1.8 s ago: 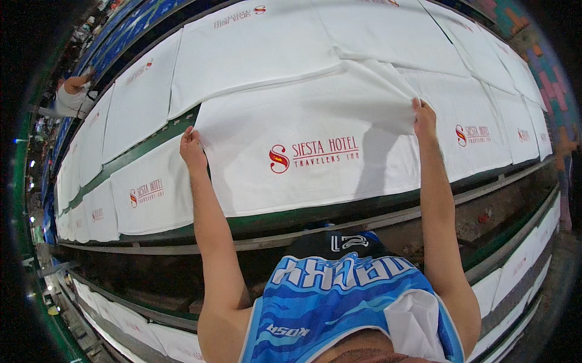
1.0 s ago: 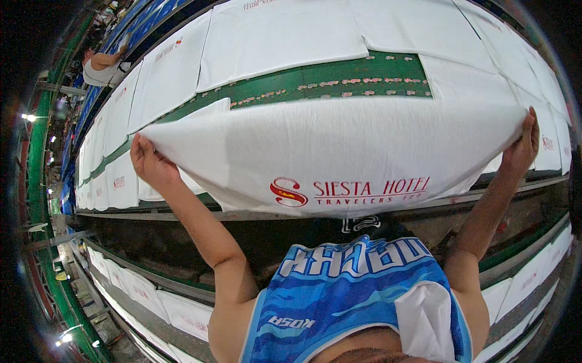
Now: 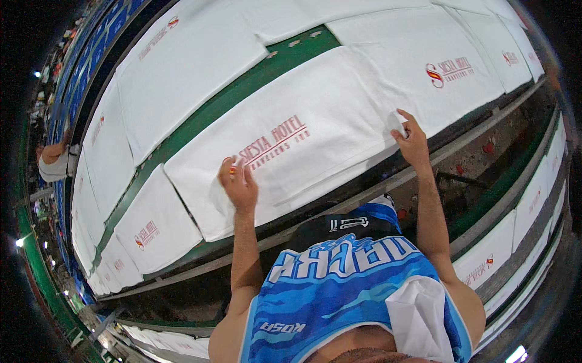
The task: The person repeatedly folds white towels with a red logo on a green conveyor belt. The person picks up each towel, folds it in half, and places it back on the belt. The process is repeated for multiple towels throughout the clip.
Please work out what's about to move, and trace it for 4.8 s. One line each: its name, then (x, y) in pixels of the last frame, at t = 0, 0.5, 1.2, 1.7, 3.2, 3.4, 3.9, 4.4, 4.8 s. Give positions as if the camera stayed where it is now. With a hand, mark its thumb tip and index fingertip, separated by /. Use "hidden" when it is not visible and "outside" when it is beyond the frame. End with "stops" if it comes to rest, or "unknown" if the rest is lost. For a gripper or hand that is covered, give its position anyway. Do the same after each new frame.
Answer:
white towel with red logo: (427, 68) (427, 68) (427, 68) (427, 68) (417, 69) (413, 68) (437, 66) (494, 71) (468, 74)
left hand: (247, 167)/(242, 160) (416, 150)/(419, 145) (433, 128)/(424, 123) (430, 142)/(431, 132) (325, 52)/(314, 59) (316, 51)/(306, 62) (324, 46)/(317, 45) (373, 111)/(347, 102) (322, 53)/(303, 48)
right hand: (392, 133)/(398, 113) (435, 148)/(435, 137) (479, 138)/(478, 140) (484, 102)/(485, 103) (458, 30)/(461, 31) (450, 24)/(452, 24) (478, 23)/(475, 20) (534, 58)/(530, 52) (500, 24)/(495, 19)

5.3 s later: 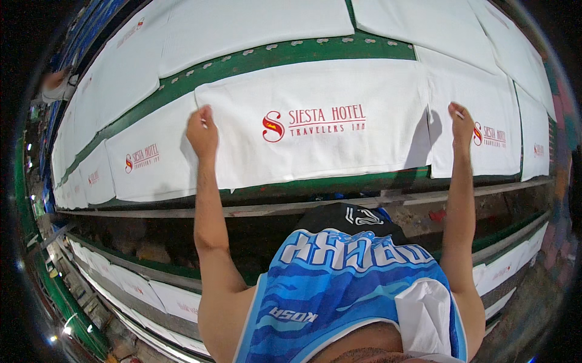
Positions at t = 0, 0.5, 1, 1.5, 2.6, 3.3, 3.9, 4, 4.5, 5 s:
white towel with red logo: (479, 118) (479, 118) (479, 118) (479, 118) (466, 124) (477, 118) (540, 179) (545, 187) (523, 167) (487, 130)
left hand: (211, 110)/(210, 107) (400, 182)/(400, 177) (456, 157)/(455, 154) (448, 152)/(450, 146) (404, 71)/(393, 71) (401, 64)/(392, 58) (465, 171)/(454, 160) (472, 202)/(461, 196) (444, 91)/(429, 81) (431, 141)/(421, 129)
right hand: (450, 106)/(452, 104) (423, 172)/(425, 167) (467, 186)/(469, 181) (483, 181)/(484, 177) (509, 97)/(507, 103) (520, 106)/(516, 108) (557, 167)/(559, 159) (559, 177)/(561, 172) (552, 136)/(550, 130) (507, 163)/(508, 158)

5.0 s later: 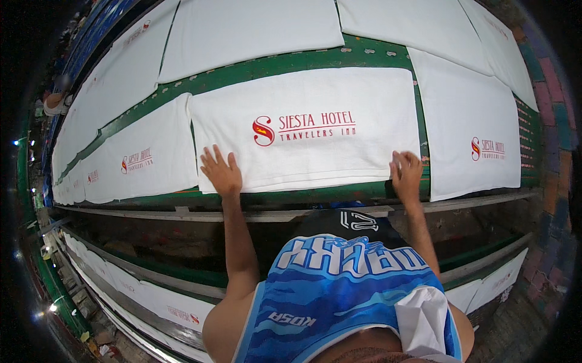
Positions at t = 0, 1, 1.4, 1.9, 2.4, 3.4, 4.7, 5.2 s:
white towel with red logo: (473, 127) (473, 127) (473, 127) (473, 127) (435, 123) (489, 180) (434, 123) (437, 122)
left hand: (229, 152)/(213, 143) (431, 175)/(436, 166) (433, 168)/(434, 161) (399, 123)/(393, 111) (340, 76)/(330, 82) (267, 158)/(256, 145) (373, 139)/(365, 127) (406, 152)/(409, 142)
right hand: (396, 161)/(399, 154) (439, 185)/(440, 182) (465, 172)/(466, 169) (503, 135)/(502, 135) (507, 106)/(509, 107) (558, 192)/(558, 179) (504, 168)/(507, 172) (495, 165)/(497, 164)

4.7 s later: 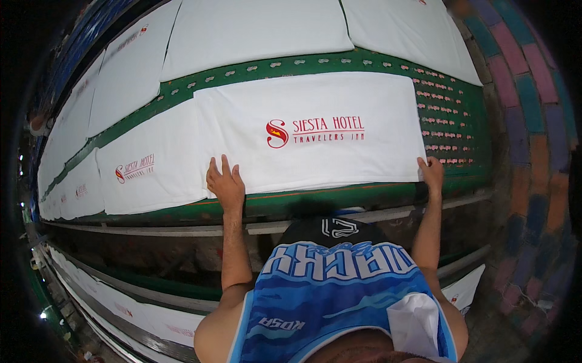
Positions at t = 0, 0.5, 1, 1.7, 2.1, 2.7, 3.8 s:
left hand: (235, 168)/(224, 156) (272, 173)/(270, 161) (315, 179)/(324, 169) (326, 186)/(333, 177) (348, 189)/(344, 177) (442, 197)/(442, 189) (475, 183)/(475, 180)
right hand: (420, 158)/(426, 162) (406, 158)/(410, 157) (405, 157)/(402, 152) (404, 175)/(408, 164) (403, 185)/(402, 172) (456, 181)/(453, 177) (477, 190)/(476, 184)

